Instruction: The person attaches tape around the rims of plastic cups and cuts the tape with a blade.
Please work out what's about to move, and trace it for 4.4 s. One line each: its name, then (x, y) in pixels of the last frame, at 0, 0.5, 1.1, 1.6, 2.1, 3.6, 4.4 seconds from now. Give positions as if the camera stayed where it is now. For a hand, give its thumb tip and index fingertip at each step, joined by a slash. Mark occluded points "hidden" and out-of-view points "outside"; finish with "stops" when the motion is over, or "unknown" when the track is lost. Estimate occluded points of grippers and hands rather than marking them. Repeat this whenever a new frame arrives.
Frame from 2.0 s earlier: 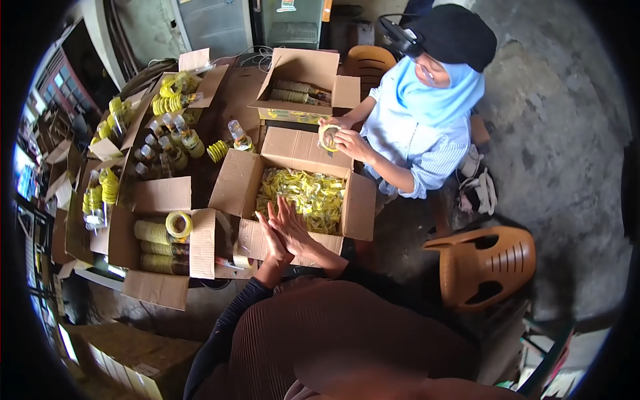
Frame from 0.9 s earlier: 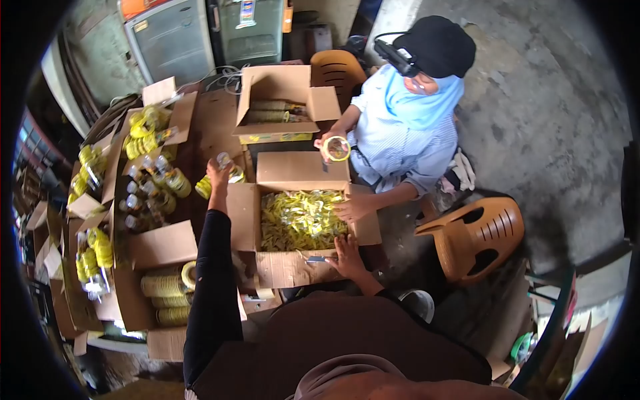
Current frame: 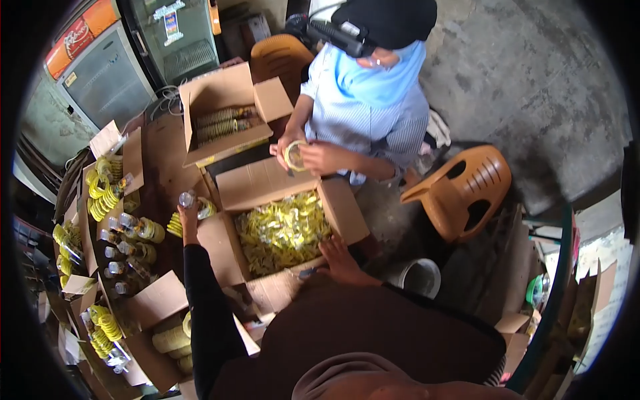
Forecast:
stack of clear plastic cups with yellow rims: (195, 204) (192, 202) (162, 209) (244, 244) (277, 257) (282, 276) (290, 279)
left hand: (198, 200)/(184, 198) (190, 196)/(183, 192) (165, 206)/(162, 201) (233, 239)/(248, 224) (270, 256)/(278, 244) (296, 283)/(291, 266) (297, 288)/(297, 266)
right hand: (318, 268)/(321, 242) (317, 268)/(321, 241) (316, 268)/(320, 242) (295, 252)/(293, 234) (296, 240)/(295, 229) (286, 261)/(288, 258) (290, 264)/(293, 257)

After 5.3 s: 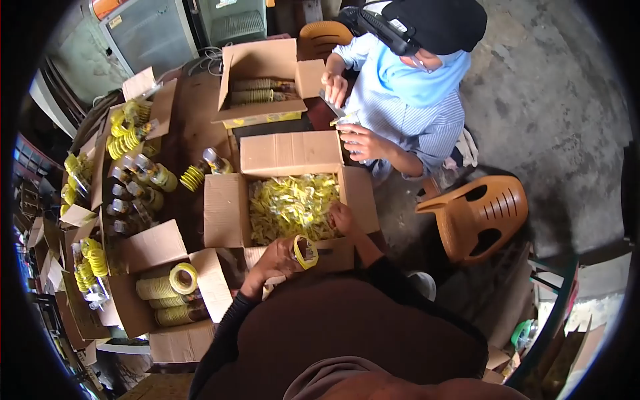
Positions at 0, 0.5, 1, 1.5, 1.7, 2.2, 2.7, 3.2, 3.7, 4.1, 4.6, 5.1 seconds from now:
stack of clear plastic cups with yellow rims: (299, 253) (283, 219) (290, 227) (293, 234) (293, 236) (297, 243) (297, 238) (291, 252) (283, 255) (290, 257) (286, 246) (287, 232)
left hand: (305, 263)/(304, 245) (285, 234)/(264, 197) (293, 239)/(276, 204) (300, 248)/(291, 216) (302, 255)/(295, 229) (299, 257)/(306, 245) (297, 249)/(295, 236) (274, 267)/(286, 255) (271, 254)/(284, 242) (285, 246)/(289, 241) (284, 240)/(278, 223) (294, 245)/(279, 216)
right hand: (326, 205)/(326, 211) (315, 216)/(312, 206) (317, 212)/(317, 207) (295, 230)/(298, 219) (295, 226)/(297, 219) (299, 233)/(302, 228) (293, 223)/(299, 222) (291, 237)/(297, 231) (285, 243)/(289, 235) (291, 239)/(293, 234) (335, 198)/(340, 199) (311, 215)/(313, 209)

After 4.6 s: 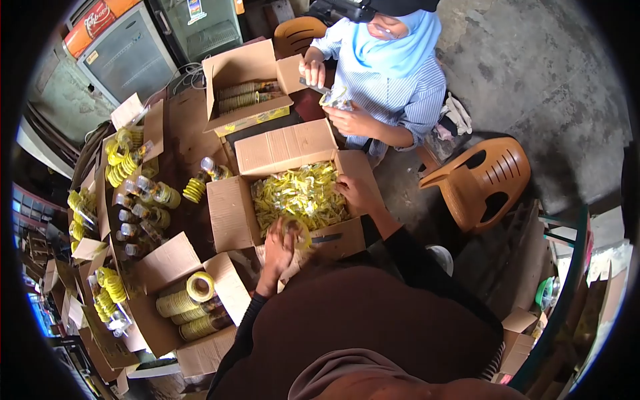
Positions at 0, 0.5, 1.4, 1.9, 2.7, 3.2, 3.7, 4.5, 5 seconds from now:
stack of clear plastic cups with yellow rims: (295, 237) (293, 222) (297, 237) (298, 234) (311, 238) (320, 252) (329, 242) (303, 227) (312, 218)
left hand: (292, 231)/(283, 216) (302, 234)/(283, 207) (308, 252)/(304, 225) (305, 246)/(305, 231) (319, 252)/(317, 233) (323, 265)/(322, 247) (339, 247)/(327, 231) (316, 232)/(287, 217) (321, 222)/(294, 206)
right hand: (335, 182)/(340, 182) (314, 201)/(315, 195) (294, 228)/(296, 220) (295, 228)/(298, 220) (311, 225)/(315, 220) (320, 242)/(324, 236) (332, 208)/(335, 210) (323, 201)/(318, 199) (333, 203)/(329, 200)

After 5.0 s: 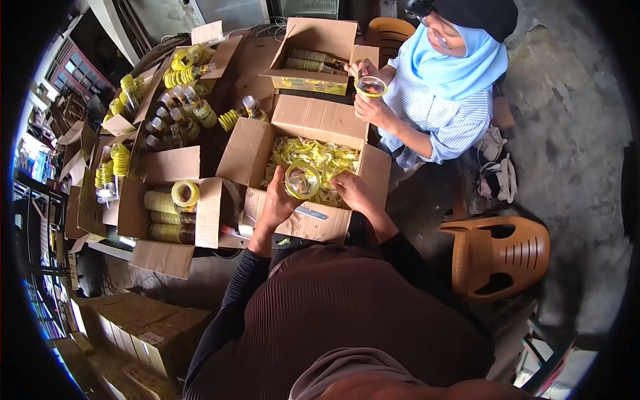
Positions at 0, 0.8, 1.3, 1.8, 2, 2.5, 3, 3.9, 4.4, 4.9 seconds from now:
stack of clear plastic cups with yellow rims: (301, 181) (308, 205) (311, 208) (316, 202) (303, 192) (303, 187) (283, 186) (279, 183) (288, 185) (285, 187)
small knife with dark handle: (312, 213) (312, 213) (312, 213) (312, 213) (312, 213) (312, 213) (312, 213) (327, 193) (325, 180) (337, 196)
left hand: (308, 190)/(291, 162) (316, 212)/(302, 189) (317, 216)/(307, 199) (324, 208)/(312, 188) (318, 199)/(304, 181) (311, 196)/(296, 171) (295, 191)/(274, 166) (288, 192)/(267, 171) (292, 195)/(276, 170) (302, 193)/(280, 175)
right hand: (333, 183)/(331, 180) (313, 196)/(316, 190) (311, 198)/(316, 193) (334, 172)/(337, 172) (340, 169)/(346, 170) (330, 190)/(329, 185) (312, 213)/(311, 197) (333, 196)/(333, 192) (330, 186)/(332, 181) (326, 194)/(326, 187)

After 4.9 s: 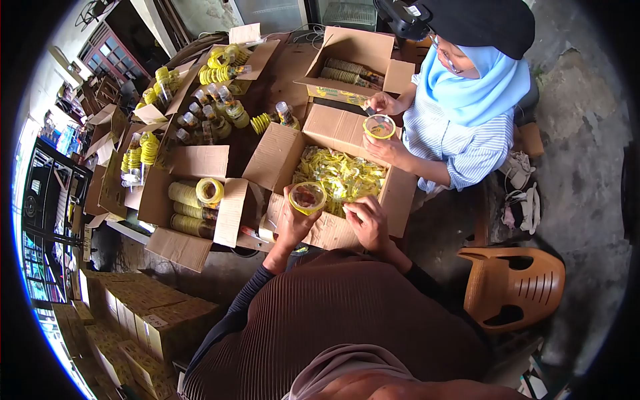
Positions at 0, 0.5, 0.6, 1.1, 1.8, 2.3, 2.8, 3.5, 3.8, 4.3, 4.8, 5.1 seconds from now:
stack of clear plastic cups with yellow rims: (307, 198) (313, 201) (321, 204) (319, 201) (320, 209) (324, 204) (314, 198) (294, 204) (292, 207) (292, 207) (311, 200) (330, 203)
small knife with dark handle: (355, 215) (346, 204) (351, 201) (353, 203) (338, 220) (340, 230) (340, 230) (349, 219) (351, 220) (356, 225) stops
left hand: (323, 206)/(304, 186) (330, 207)/(315, 193) (335, 210)/(319, 194) (336, 207)/(323, 194) (334, 212)/(324, 193) (330, 214)/(323, 187) (322, 207)/(314, 184) (307, 212)/(294, 191) (307, 215)/(295, 194) (307, 215)/(294, 194) (319, 211)/(306, 187) (336, 214)/(326, 184)
right hand: (346, 210)/(347, 203) (343, 211)/(343, 203) (345, 207)/(346, 199) (349, 208)/(350, 202) (343, 228)/(345, 219) (353, 205)/(356, 201) (341, 226)/(343, 211) (357, 222)/(355, 216) (357, 222)/(356, 216) (353, 201)/(352, 191) (319, 192)/(320, 183) (340, 197)/(344, 189)

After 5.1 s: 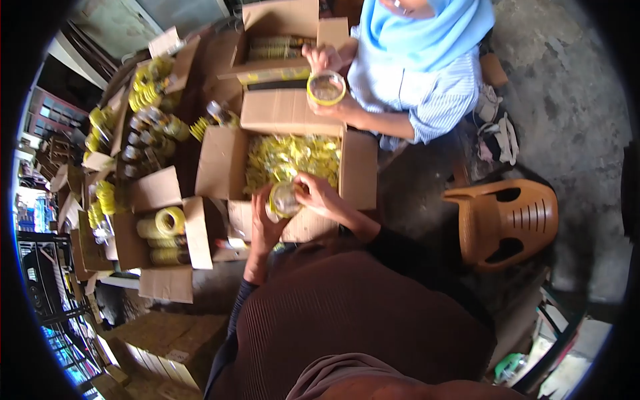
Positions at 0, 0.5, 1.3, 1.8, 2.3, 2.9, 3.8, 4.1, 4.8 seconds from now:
stack of clear plastic cups with yellow rims: (284, 200) (286, 192) (283, 188) (283, 211) (289, 216) (291, 214) (251, 200) (273, 206) (276, 196)
left hand: (294, 210)/(273, 183) (304, 203)/(280, 178) (274, 194)/(267, 181) (278, 206)/(279, 195) (281, 202)/(280, 201) (284, 199)/(283, 199) (242, 190)/(246, 187) (264, 196)/(261, 192) (290, 208)/(264, 185)
right hand: (293, 189)/(296, 179) (292, 177)/(296, 171) (293, 193)/(299, 191) (289, 197)/(292, 191) (297, 195)/(294, 190) (299, 197)/(297, 194) (301, 191)/(303, 184) (302, 189)/(300, 180) (295, 195)/(295, 196)

